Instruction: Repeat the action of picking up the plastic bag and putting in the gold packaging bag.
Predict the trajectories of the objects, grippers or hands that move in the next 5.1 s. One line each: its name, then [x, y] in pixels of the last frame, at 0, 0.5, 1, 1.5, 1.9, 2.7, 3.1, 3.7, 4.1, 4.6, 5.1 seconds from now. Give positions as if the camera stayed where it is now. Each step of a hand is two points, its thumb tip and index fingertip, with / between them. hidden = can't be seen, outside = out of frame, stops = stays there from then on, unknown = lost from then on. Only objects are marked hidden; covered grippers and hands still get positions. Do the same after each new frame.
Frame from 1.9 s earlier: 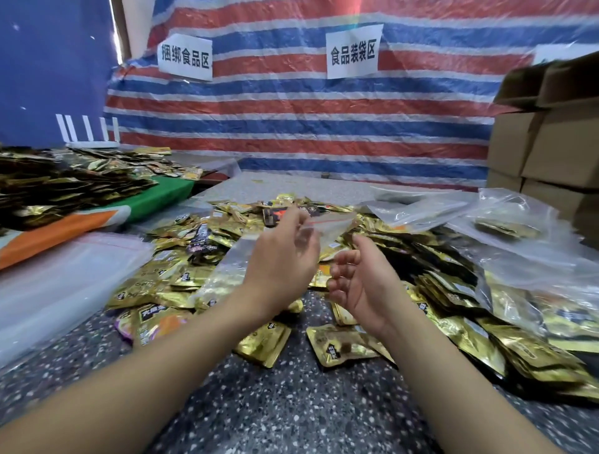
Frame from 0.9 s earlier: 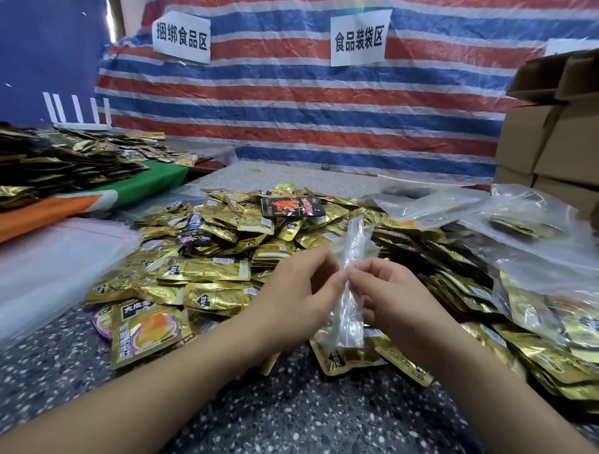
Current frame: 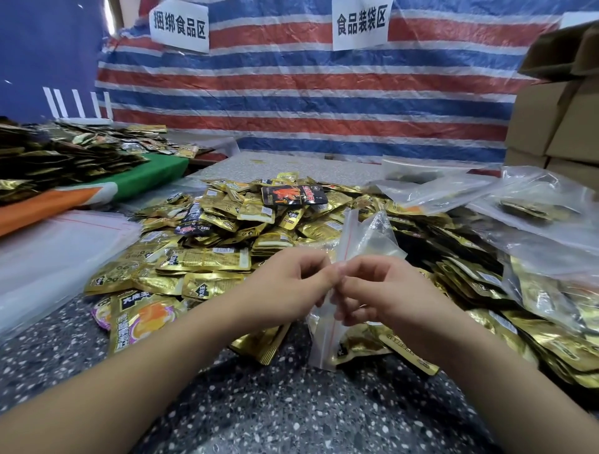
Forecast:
clear zip plastic bag: [351, 271] [352, 276] [358, 250] [365, 246] [360, 238] [306, 232] [308, 264] [328, 296] [322, 304] [312, 315] [327, 323]
bundle of gold snack packets: hidden hidden hidden hidden hidden hidden [393, 281] [348, 151] [334, 196] [324, 243] [312, 280]
left hand: [344, 267]/[327, 292] [333, 265]/[330, 292] [316, 235]/[303, 241] [347, 278]/[336, 282] [326, 251]/[319, 255] [221, 155]/[218, 201] [249, 176]/[239, 215] [275, 191]/[257, 229] [274, 187]/[255, 224] [265, 180]/[256, 220] [280, 191]/[263, 231]
right hand: [331, 283]/[330, 292] [326, 283]/[334, 296] [388, 249]/[402, 271] [371, 250]/[380, 265] [368, 241]/[374, 259] [383, 236]/[387, 244] [353, 276]/[361, 252] [351, 133]/[339, 126] [332, 185]/[316, 175] [316, 231]/[298, 222] [284, 280]/[295, 273]

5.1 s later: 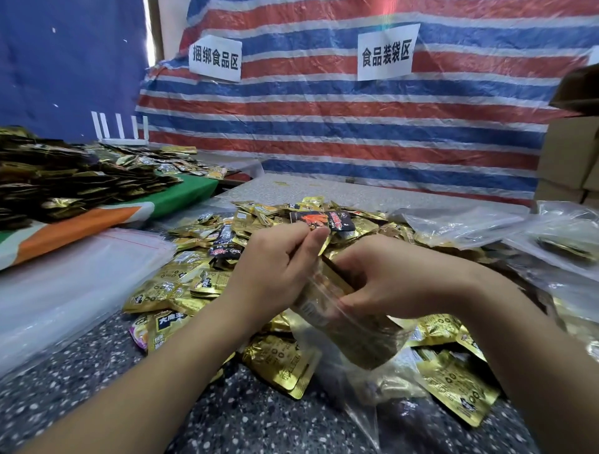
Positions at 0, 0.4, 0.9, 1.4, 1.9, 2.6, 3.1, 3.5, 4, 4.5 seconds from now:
clear zip plastic bag: [365, 360] [352, 318] [338, 265] [332, 266] [337, 280] [340, 285] [337, 286] [337, 288] [331, 284] [330, 293]
bundle of gold snack packets: [348, 314] [334, 300] [333, 311] [318, 336] [316, 344] [318, 350] [315, 349] [315, 348] [312, 345] [314, 349]
bundle of gold snack packets: [432, 330] [432, 330] [432, 330] [432, 330] [432, 330] [429, 324] [434, 167] [400, 169] [365, 207] [351, 257]
left hand: [321, 224]/[300, 261] [288, 191]/[278, 238] [312, 202]/[323, 230] [302, 189]/[320, 212] [310, 206]/[322, 231] [319, 214]/[322, 233] [319, 221]/[321, 230] [319, 222]/[326, 227] [313, 212]/[318, 224] [303, 199]/[326, 221]
right hand: [320, 312]/[331, 305] [312, 235]/[342, 260] [350, 203]/[351, 205] [358, 195]/[357, 198] [399, 285]/[399, 285] [394, 319]/[380, 295] [447, 134]/[440, 140] [406, 149]/[400, 154] [382, 184]/[359, 177] [363, 219]/[348, 231]

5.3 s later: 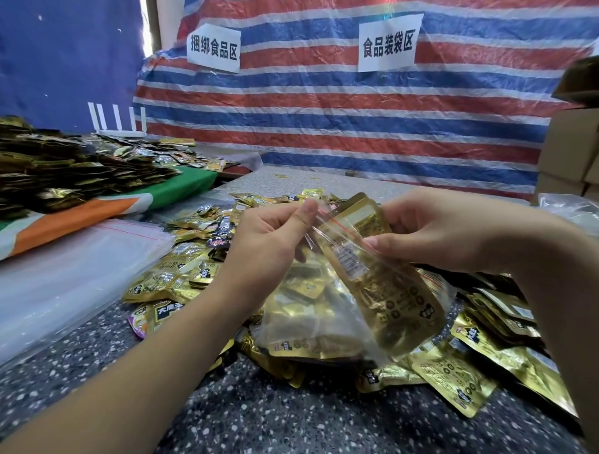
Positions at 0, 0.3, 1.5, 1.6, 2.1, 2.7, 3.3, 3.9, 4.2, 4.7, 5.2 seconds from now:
clear zip plastic bag: [332, 300] [335, 305] [362, 252] [363, 249] [354, 259] [351, 264] [356, 254] [320, 209] [310, 201] [314, 208] [324, 239]
bundle of gold snack packets: [314, 346] [313, 347] [334, 307] [337, 303] [340, 294] [340, 295] [341, 286] [305, 258] [289, 244] [290, 254] [308, 264]
bundle of gold snack packets: [376, 276] [370, 296] [365, 269] [366, 266] [368, 245] [368, 244] [373, 237] [332, 210] [312, 197] [316, 215] [340, 229]
left hand: [314, 198]/[336, 209] [323, 206]/[343, 227] [377, 123]/[371, 160] [374, 126]/[373, 157] [381, 139]/[377, 153] [378, 144]/[376, 156] [379, 121]/[384, 137] [318, 75]/[326, 93] [275, 62]/[288, 74] [309, 82]/[317, 102] [338, 109]/[338, 118]
right hand: [355, 238]/[369, 257] [329, 266]/[353, 271] [398, 134]/[403, 158] [399, 134]/[403, 159] [377, 141]/[382, 155] [375, 147]/[377, 161] [384, 135]/[393, 154] [391, 142]/[395, 157] [390, 145]/[395, 160] [357, 180]/[351, 177] [348, 211]/[334, 208]

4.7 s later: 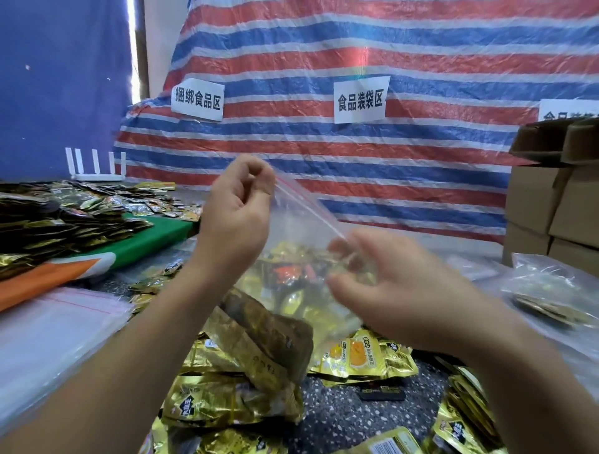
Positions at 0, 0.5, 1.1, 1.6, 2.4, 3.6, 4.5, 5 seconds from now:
clear zip plastic bag: [285, 276] [297, 305] [364, 254] stops
bundle of gold snack packets: [248, 354] [271, 359] hidden hidden hidden hidden hidden hidden
bundle of gold snack packets: [270, 328] [298, 341] hidden hidden hidden hidden hidden hidden
left hand: [270, 166]/[278, 185] [301, 191]/[303, 196] [315, 228]/[320, 235] [310, 234]/[310, 260] [329, 299]/[307, 336] [366, 404]/[349, 433] [243, 305]/[236, 323] [113, 333]/[87, 337]
right hand: [320, 272]/[316, 261] [319, 286]/[303, 286] [367, 262]/[353, 271] [373, 246]/[358, 258] [386, 230]/[389, 246] [390, 366]/[414, 399] [366, 350]/[371, 352] [352, 361]/[360, 365]

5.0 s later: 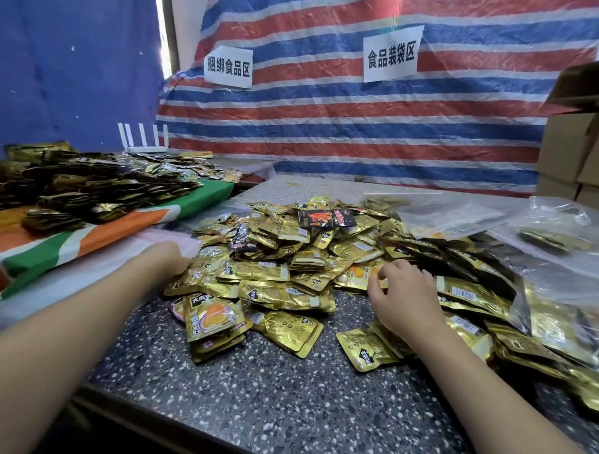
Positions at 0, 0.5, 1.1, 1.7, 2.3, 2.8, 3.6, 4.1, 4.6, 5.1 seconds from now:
clear zip plastic bag: hidden [129, 257] [219, 220] [352, 263] [379, 291] [384, 295] [388, 311] [387, 311] [379, 271] [393, 278]
left hand: [190, 257]/[173, 260] [174, 249]/[175, 255] [278, 183]/[282, 196] [386, 279]/[400, 269] [380, 278]/[369, 279] [387, 300]/[355, 298] [378, 305]/[353, 308] [373, 301]/[361, 312] [342, 241]/[336, 261] [393, 308]/[373, 307]
right hand: [371, 274]/[378, 280] [372, 276]/[379, 285] [387, 258]/[383, 282] [399, 260]/[394, 271] [374, 271]/[371, 279] [371, 287]/[370, 299] [368, 293]/[371, 307] [370, 292]/[373, 308] [421, 250]/[439, 269] [406, 258]/[409, 279]

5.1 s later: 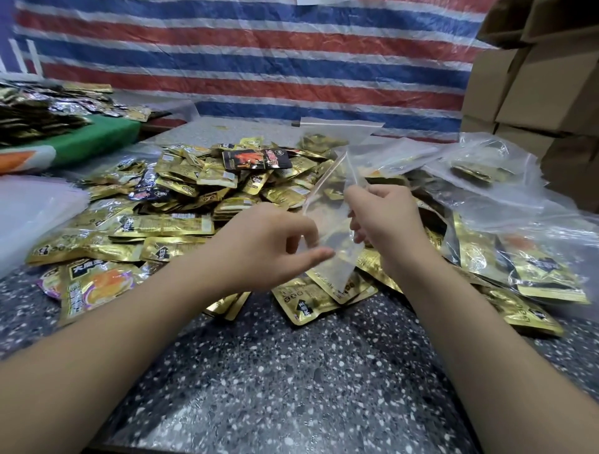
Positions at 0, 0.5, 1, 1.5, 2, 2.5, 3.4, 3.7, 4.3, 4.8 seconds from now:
clear zip plastic bag: [334, 220] [304, 192] [305, 192] [292, 185] [308, 219] [321, 252] [305, 258] [307, 256] [296, 267] [306, 221]
bundle of gold snack packets: [379, 269] [379, 269] [357, 253] [362, 225] [403, 172] [369, 146] [317, 235] [315, 238] [298, 256] [287, 250]
left hand: [335, 253]/[313, 255] [253, 145]/[240, 194] [254, 146]/[234, 192] [229, 127]/[218, 182] [265, 158]/[240, 204] [292, 183]/[264, 228] [277, 166]/[262, 217] [273, 163]/[253, 216] [291, 166]/[265, 213] [260, 134]/[246, 186]
right hand: [348, 196]/[351, 220] [352, 232]/[366, 245] [368, 278]/[367, 249] [366, 235]/[378, 242] [421, 151]/[408, 145] [392, 134]/[380, 117] [318, 215]/[318, 221] [324, 240]/[317, 240] [316, 247]/[322, 253] [326, 142]/[347, 184]

